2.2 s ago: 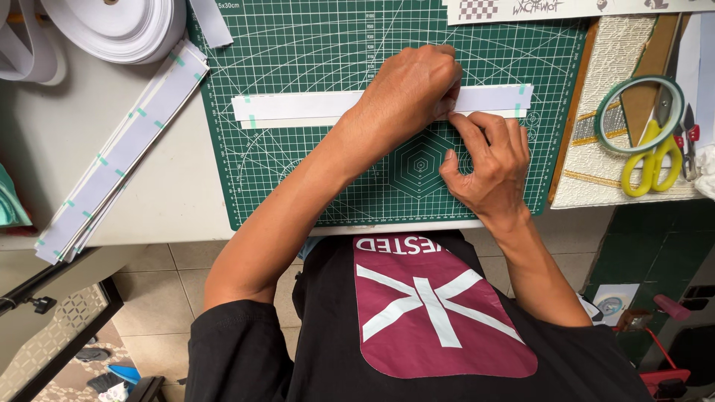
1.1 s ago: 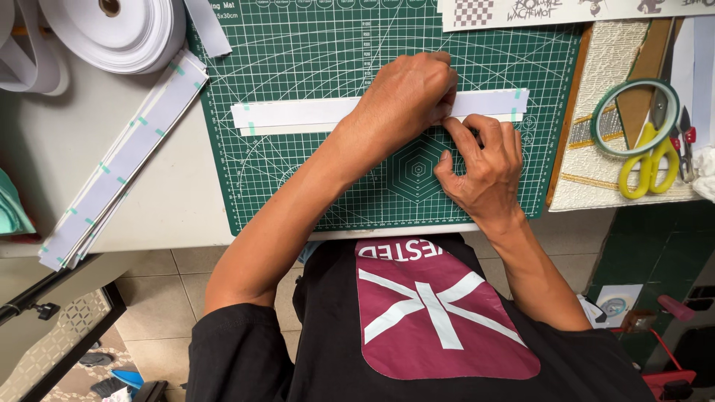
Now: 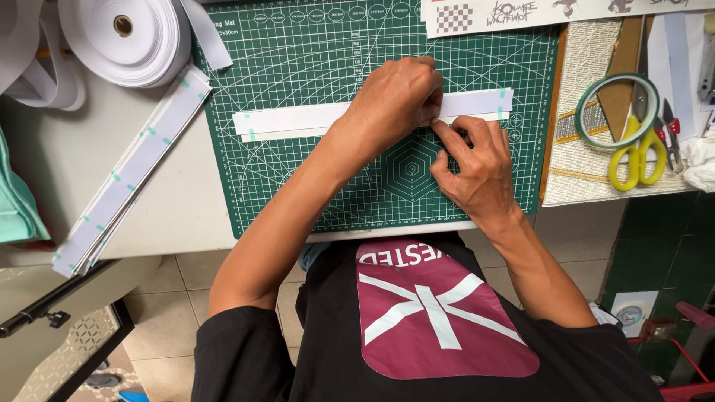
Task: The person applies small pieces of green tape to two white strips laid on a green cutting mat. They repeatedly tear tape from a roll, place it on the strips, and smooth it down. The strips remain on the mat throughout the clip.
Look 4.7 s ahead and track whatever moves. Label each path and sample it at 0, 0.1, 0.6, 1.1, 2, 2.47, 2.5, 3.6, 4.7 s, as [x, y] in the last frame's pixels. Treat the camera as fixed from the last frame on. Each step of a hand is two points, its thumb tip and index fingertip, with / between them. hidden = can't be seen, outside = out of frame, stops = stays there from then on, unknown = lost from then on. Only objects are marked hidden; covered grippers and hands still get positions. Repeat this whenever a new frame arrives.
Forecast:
green tape roll: [617, 111] [617, 111] [617, 111] [617, 111] [615, 117] [450, 157] [445, 164] [407, 208] [401, 243]
left hand: [439, 104]/[437, 97] [438, 108]/[436, 100] [444, 109]/[440, 105] [412, 142]/[418, 135] [430, 189]/[425, 184] [473, 231]/[451, 125] [472, 234]/[454, 129] [429, 241]/[429, 186] [427, 276]/[427, 193]
right hand: [434, 145]/[426, 109] [434, 147]/[426, 112] [473, 141]/[461, 111] [526, 130]/[510, 116] [586, 156]/[605, 138] [458, 210]/[462, 199] [451, 211]/[453, 200] [427, 215]/[433, 205] [423, 208]/[427, 197]

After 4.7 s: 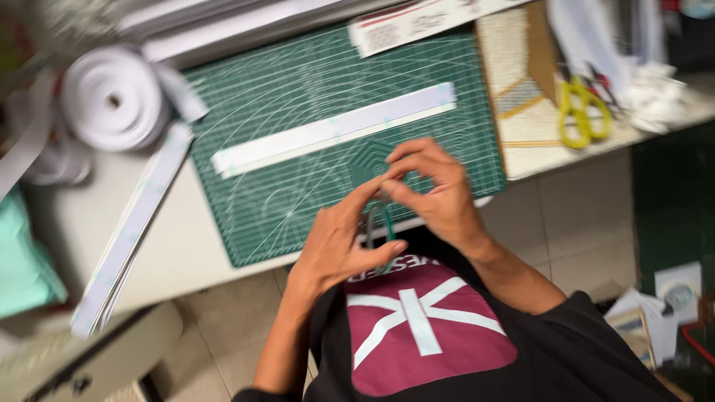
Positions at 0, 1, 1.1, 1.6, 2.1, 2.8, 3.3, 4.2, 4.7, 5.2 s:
green tape roll: [380, 229] [382, 218] [378, 224] [371, 227] [365, 234] [347, 241] [355, 239] [356, 237] [354, 217] [360, 218]
red-handled thread snips: [601, 86] [601, 86] [601, 86] [607, 87] hidden hidden [397, 193] [393, 191] [427, 168] [418, 169]
left hand: [403, 248]/[388, 172] [401, 250]/[394, 174] [402, 251]/[396, 174] [401, 250]/[393, 177] [395, 251]/[388, 177] [377, 258]/[372, 176] [387, 260]/[382, 178] [388, 261]/[382, 177] [391, 248]/[362, 162] [395, 250]/[369, 176]
right hand: [387, 187]/[388, 175] [621, 120]/[615, 99] [623, 116]/[615, 99] [611, 97]/[615, 94] unknown

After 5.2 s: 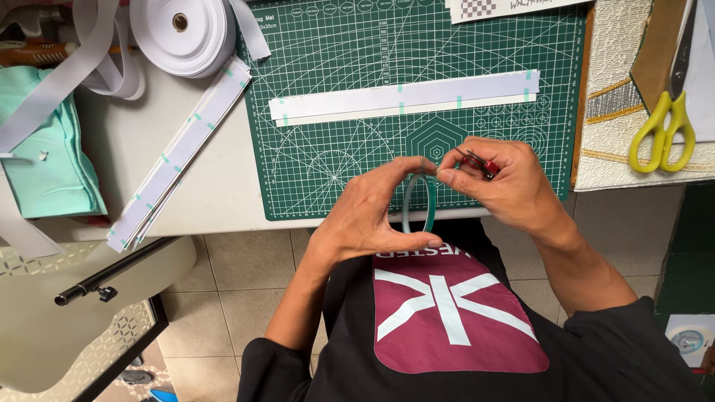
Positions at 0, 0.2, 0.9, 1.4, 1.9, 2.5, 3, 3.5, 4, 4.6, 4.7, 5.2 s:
green tape roll: [420, 208] [421, 209] [421, 218] [422, 226] [412, 219] [414, 221] [415, 221] [413, 194] [413, 195] [422, 207] [422, 207] [416, 218]
red-handled thread snips: [481, 164] [481, 159] [481, 157] [472, 154] [436, 180] [435, 181] [435, 180] [477, 161] [468, 162] [475, 155] stops
left hand: [439, 244]/[429, 161] [441, 246]/[432, 162] [437, 248]/[434, 165] [433, 256]/[438, 169] [422, 242]/[424, 161] [426, 245]/[428, 163] [425, 247]/[429, 164] [433, 231]/[412, 142] [437, 228]/[420, 151] [440, 248]/[425, 153] [439, 247]/[426, 154] [435, 251]/[425, 163]
right hand: [443, 177]/[443, 173] [442, 171]/[444, 167] [441, 171]/[444, 164] [445, 172]/[437, 171] [440, 178]/[436, 185] [435, 181]/[432, 188] [436, 180]/[435, 191] [449, 171]/[437, 158] [431, 180]/[430, 171] [438, 167]/[438, 161] stops

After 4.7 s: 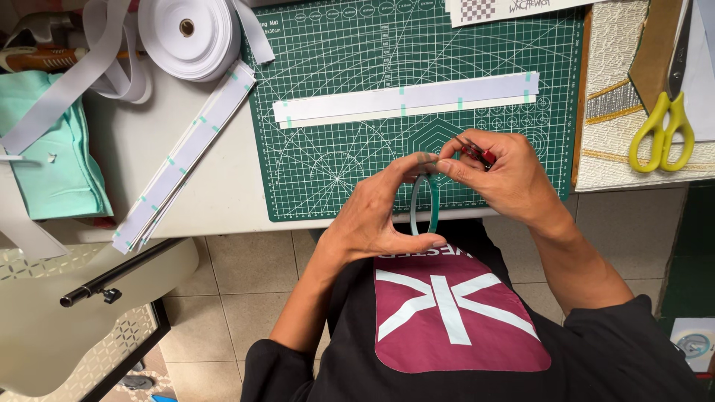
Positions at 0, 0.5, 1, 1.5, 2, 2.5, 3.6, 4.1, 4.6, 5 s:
green tape roll: [425, 205] [418, 217] [416, 222] [417, 230] [411, 225] [408, 223] [408, 223] [405, 190] [517, 132] outside
red-handled thread snips: [478, 154] [480, 154] [478, 154] [467, 155] [478, 159] [439, 187] [436, 186] [481, 195] [516, 196] [694, 117]
left hand: [442, 245]/[428, 153] [438, 249]/[428, 162] [433, 258]/[431, 168] [427, 268]/[436, 176] [419, 262]/[424, 171] [419, 257]/[422, 167] [419, 258]/[422, 169] [428, 226]/[398, 138] [423, 210]/[377, 130] [409, 185]/[370, 131]
right hand: [441, 167]/[441, 161] [440, 169]/[442, 163] [439, 173]/[440, 166] [440, 178]/[442, 184] [472, 146]/[444, 171] [441, 187]/[436, 187] [437, 190]/[435, 193] [445, 216]/[438, 191] [491, 186]/[494, 174] [682, 117]/[692, 102]

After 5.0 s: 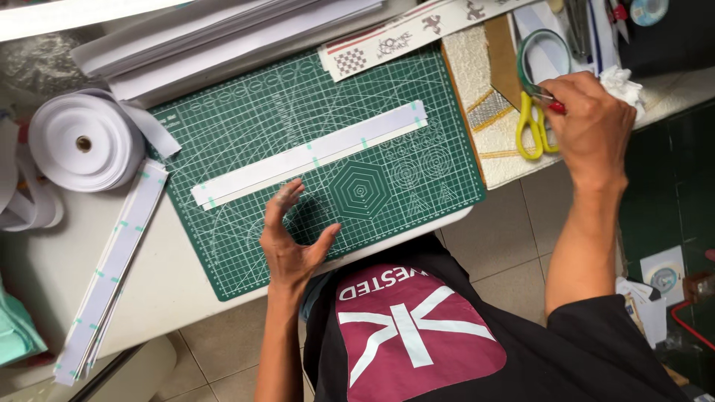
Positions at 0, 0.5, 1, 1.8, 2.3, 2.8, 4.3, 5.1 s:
red-handled thread snips: [551, 103] [596, 90] [590, 90] [581, 90] stops
small piece of green tape: hidden hidden hidden [366, 186] [428, 123] [360, 109] [349, 114] [350, 115]
left hand: [342, 226]/[287, 190] [348, 223]/[300, 188] [366, 238]/[319, 185] [389, 248]/[354, 188] [393, 219]/[362, 173] [410, 189]/[368, 147] [418, 191]/[371, 147] [419, 190]/[372, 143]
right hand: [546, 104]/[547, 91] [577, 90]/[592, 73] [543, 91]/[540, 87] [374, 187]/[375, 164] [431, 133]/[435, 114] [365, 109]/[358, 93] [347, 108]/[345, 102] [346, 106]/[345, 101]

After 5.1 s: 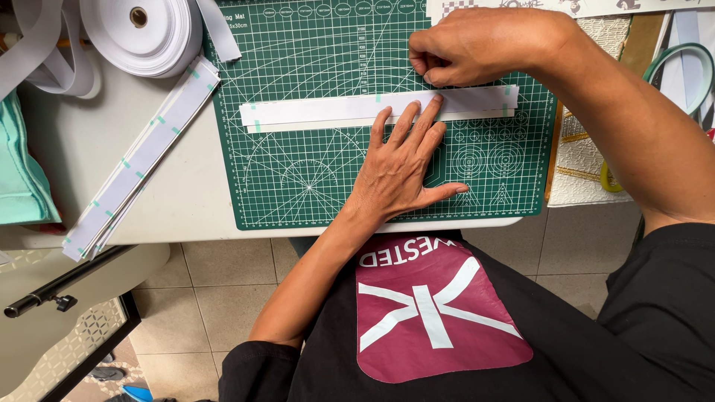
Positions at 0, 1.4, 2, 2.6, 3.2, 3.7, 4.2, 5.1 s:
small piece of green tape: [426, 84] [439, 82] [439, 94] [435, 92] [437, 92] [434, 91] [434, 91] hidden
left hand: [476, 192]/[440, 123] [484, 201]/[436, 120] [477, 200]/[431, 125] [471, 208]/[431, 129] [471, 203]/[431, 131] [472, 198]/[432, 129] stops
right hand: [426, 73]/[426, 66] [443, 69]/[442, 57] [459, 103]/[445, 89] [463, 104]/[445, 86] [468, 117]/[445, 98] [460, 120]/[445, 98] [460, 117]/[445, 95] [457, 104]/[436, 88]

